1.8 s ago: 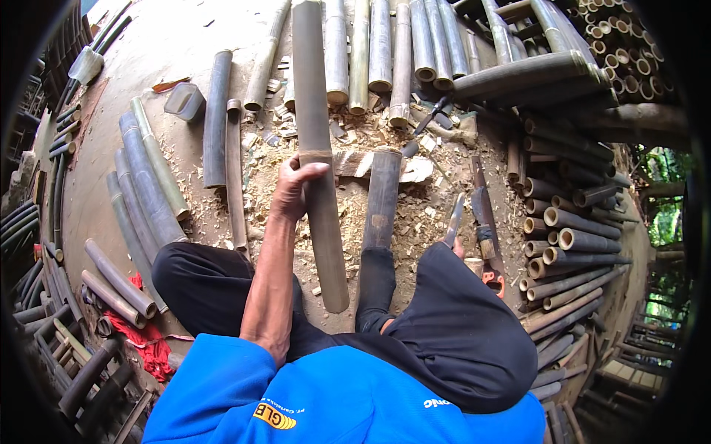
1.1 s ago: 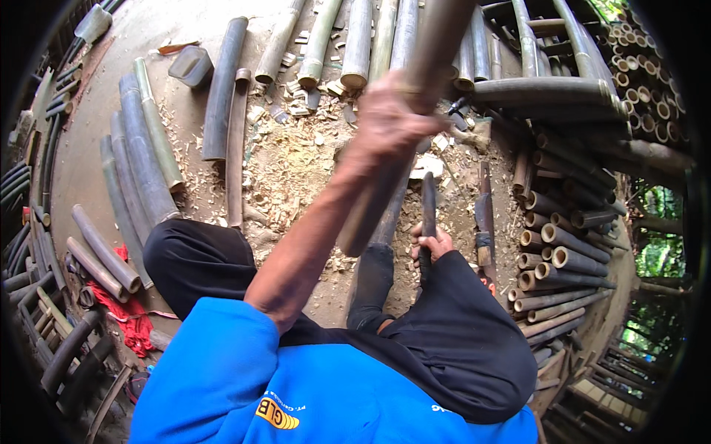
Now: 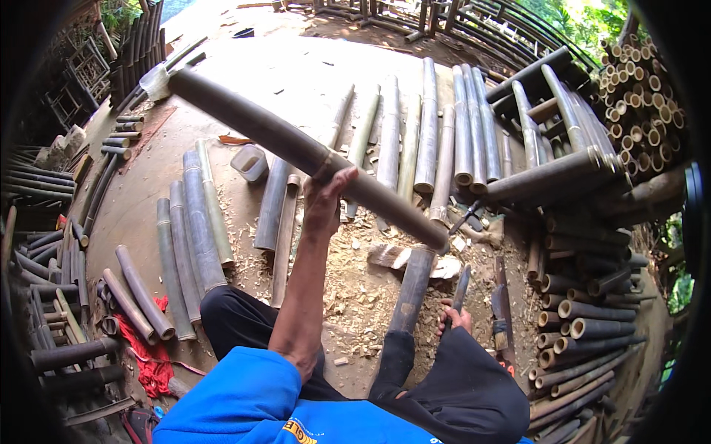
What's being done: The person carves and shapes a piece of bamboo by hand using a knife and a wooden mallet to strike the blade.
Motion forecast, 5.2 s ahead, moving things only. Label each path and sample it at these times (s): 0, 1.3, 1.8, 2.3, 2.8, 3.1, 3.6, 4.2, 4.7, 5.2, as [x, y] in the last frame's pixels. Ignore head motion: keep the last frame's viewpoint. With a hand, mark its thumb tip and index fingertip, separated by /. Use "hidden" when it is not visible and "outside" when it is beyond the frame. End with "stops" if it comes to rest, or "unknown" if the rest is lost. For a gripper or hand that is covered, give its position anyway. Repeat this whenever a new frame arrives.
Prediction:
long grey-brown bamboo pole: [325, 164] [481, 243] [484, 243] [481, 233] [333, 207] [320, 209] stops
steel knife with dark handle: [460, 294] [457, 261] [447, 258] [455, 271] [463, 285] [451, 268] [389, 228] [407, 241] [403, 243] [396, 243]
frayed wooden club mallet: [494, 355] [494, 355] [494, 355] [494, 355] [494, 355] [494, 355] [472, 392] [512, 299] [501, 236] [528, 171]
left hand: [351, 172]/[345, 162] [527, 252]/[527, 234] [529, 254]/[530, 235] [520, 237]/[515, 211] [343, 236]/[323, 222] [419, 287]/[422, 256] [379, 247]/[374, 247] [399, 241]/[375, 235] [391, 246]/[371, 238] [385, 246]/[366, 237]
right hand: [446, 309]/[443, 301] [444, 299]/[447, 290] [456, 280]/[459, 275] [465, 289]/[468, 286] [461, 293]/[453, 300] [433, 272]/[434, 266] [452, 418]/[473, 412] [497, 341]/[503, 327] [500, 277]/[511, 252] [523, 192]/[525, 177]

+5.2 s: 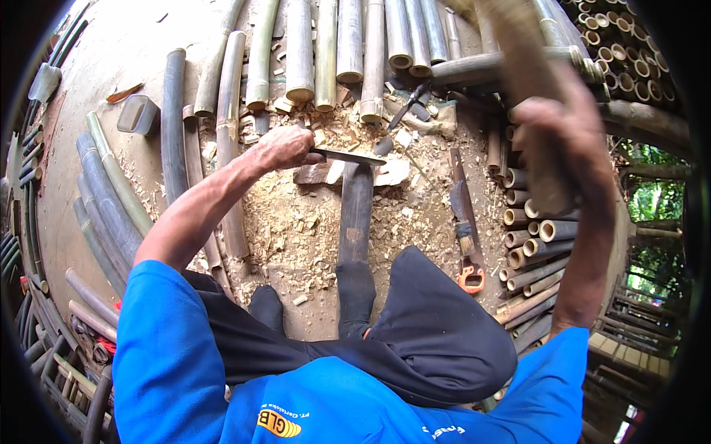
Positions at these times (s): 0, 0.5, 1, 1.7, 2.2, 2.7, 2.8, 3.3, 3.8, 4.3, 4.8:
steel knife with dark handle: [337, 155] [341, 157] [346, 156] [345, 157] [347, 190] [340, 200] [340, 200] [341, 196] [339, 194] [334, 194] [332, 191]
frayed wooden club mallet: [533, 83] [594, 71] [608, 69] [575, 133] [472, 190] [458, 181] [453, 181] [406, 233] [399, 278] [377, 263] [391, 220]
left hand: [323, 162]/[298, 155] [325, 165]/[299, 157] [330, 164]/[305, 154] [316, 169]/[302, 162] [311, 194]/[311, 177] [310, 204]/[305, 193] [311, 205]/[305, 193] [302, 193]/[306, 191] [302, 190]/[302, 191] [297, 191]/[297, 190] [297, 185]/[297, 185]
right hand: [518, 108]/[514, 81] [575, 91]/[563, 78] [586, 90]/[572, 76] [556, 157]/[544, 121] [457, 219]/[458, 210] [448, 213]/[453, 201] [445, 215]/[451, 199] [430, 207]/[428, 194] [411, 228]/[408, 225] [404, 229]/[399, 225] [421, 215]/[420, 205]

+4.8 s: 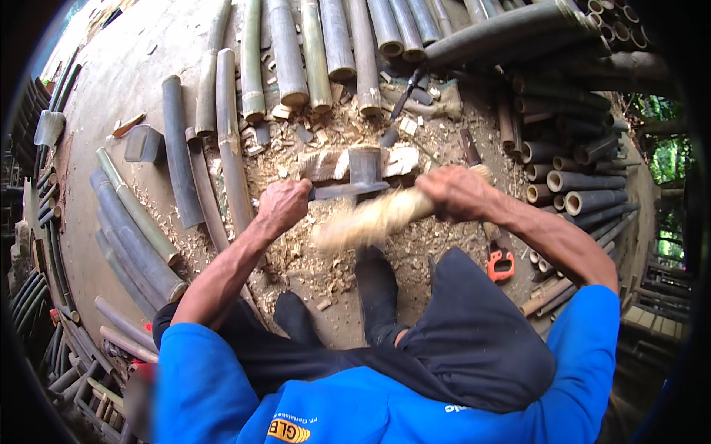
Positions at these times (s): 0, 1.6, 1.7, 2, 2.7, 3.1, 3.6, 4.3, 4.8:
steel knife with dark handle: [338, 191] [345, 192] [350, 181] [351, 147] [338, 149] [347, 150] [340, 153] [353, 211] [342, 190]
frayed wooden club mallet: [394, 211] [486, 113] [487, 115] [467, 124] [455, 86] [413, 123] [399, 90] [466, 101] [451, 127]
left hand: [300, 190]/[302, 191] [330, 200]/[318, 196] [332, 190]/[320, 188] [334, 151]/[311, 156] [326, 159]/[303, 157] [333, 160]/[307, 156] [331, 164]/[300, 159] [324, 215]/[317, 196] [320, 200]/[313, 195]
right hand: [431, 202]/[428, 192] [472, 161]/[483, 132] [472, 162]/[481, 133] [459, 165]/[466, 135] [447, 127]/[460, 93] [429, 163]/[430, 126] [418, 132]/[415, 96] [453, 149]/[454, 116] [446, 173]/[452, 144]

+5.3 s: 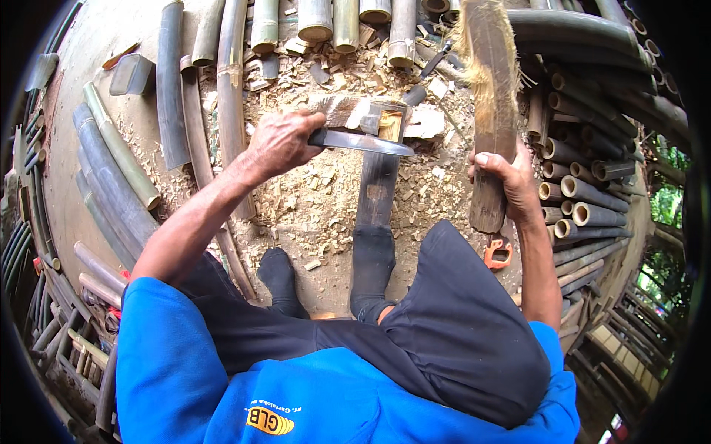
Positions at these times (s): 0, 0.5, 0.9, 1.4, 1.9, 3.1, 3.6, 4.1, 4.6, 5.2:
steel knife with dark handle: [353, 141] [340, 141] [344, 141] [353, 138] [336, 130] [352, 98] [353, 100] [346, 102] [348, 105] [348, 163]
frayed wooden club mallet: [494, 111] [389, 173] [417, 155] [416, 181] [388, 214] [476, 97] [460, 105] [419, 117] [440, 68] [452, 88]
left hand: [322, 143]/[314, 127] [313, 140]/[315, 134] [301, 137]/[304, 135] [305, 130]/[303, 130] [316, 119]/[313, 120] [332, 102]/[300, 103] [330, 107]/[303, 107] [328, 109]/[301, 105] [327, 111]/[296, 106] [332, 155]/[313, 145]
right hand: [483, 154]/[482, 135] [446, 178]/[448, 140] [447, 155]/[443, 141] [449, 161]/[445, 147] [427, 193]/[424, 173] [456, 160]/[476, 119] [437, 163]/[466, 129] [424, 155]/[443, 125] [428, 104]/[445, 71] [443, 131]/[453, 92]

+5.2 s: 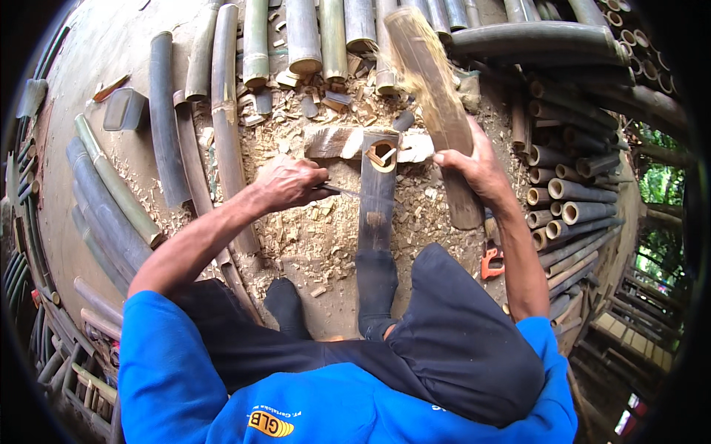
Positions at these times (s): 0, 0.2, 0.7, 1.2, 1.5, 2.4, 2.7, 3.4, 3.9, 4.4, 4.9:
steel knife with dark handle: [348, 193] [365, 140] [358, 139] [360, 140] [360, 139] [338, 177] [336, 175] [341, 168] [334, 159] [350, 174] [350, 172]
frayed wooden club mallet: [442, 117] [455, 130] [448, 125] [434, 138] [483, 136] [391, 138] [397, 181] [396, 229] [383, 210] [388, 228] [408, 192]
left hand: [332, 187]/[313, 178] [347, 150]/[320, 154] [340, 148]/[313, 147] [343, 150]/[310, 146] [344, 150]/[308, 146] [301, 180]/[294, 177] [296, 176]/[294, 177] [298, 170]/[296, 170] [302, 163]/[299, 169] [306, 176]/[306, 175] [306, 174]/[302, 176]
right hand: [437, 159]/[443, 119] [448, 165]/[460, 127] [444, 160]/[461, 117] [421, 172]/[448, 142] [443, 164]/[463, 147] [422, 189]/[432, 146] [427, 179]/[416, 159] [416, 191]/[410, 174] [411, 197]/[405, 182] [425, 222]/[411, 198] [436, 180]/[433, 164]

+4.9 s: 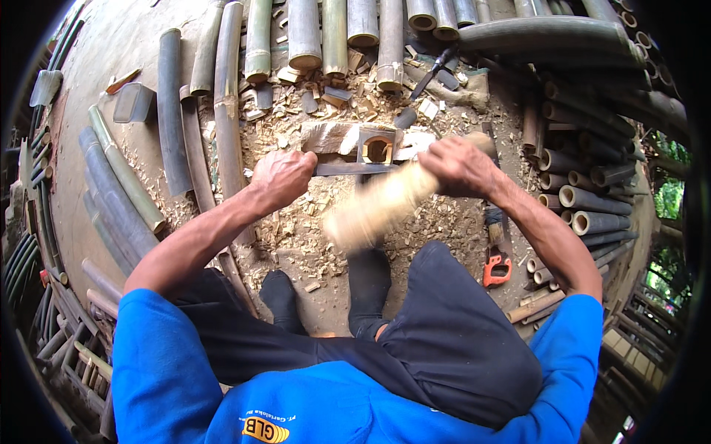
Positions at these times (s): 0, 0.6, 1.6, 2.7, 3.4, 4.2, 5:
steel knife with dark handle: [345, 169] [339, 163] [339, 132] [335, 196] [364, 141] [330, 175] [286, 140]
frayed wooden club mallet: [402, 191] [411, 168] [440, 132] [412, 117] [479, 162] [425, 147] [402, 218]
left hand: [301, 169]/[298, 171] [300, 164]/[296, 165] [316, 139]/[291, 139] [319, 188]/[291, 178] [343, 147]/[316, 146] [302, 186]/[290, 171] [289, 167]/[270, 151]
right hand: [432, 180]/[430, 162] [435, 172]/[433, 158] [430, 180]/[455, 137] [404, 155]/[413, 116] [437, 221]/[461, 190] [432, 209]/[454, 165] [415, 242]/[417, 228]

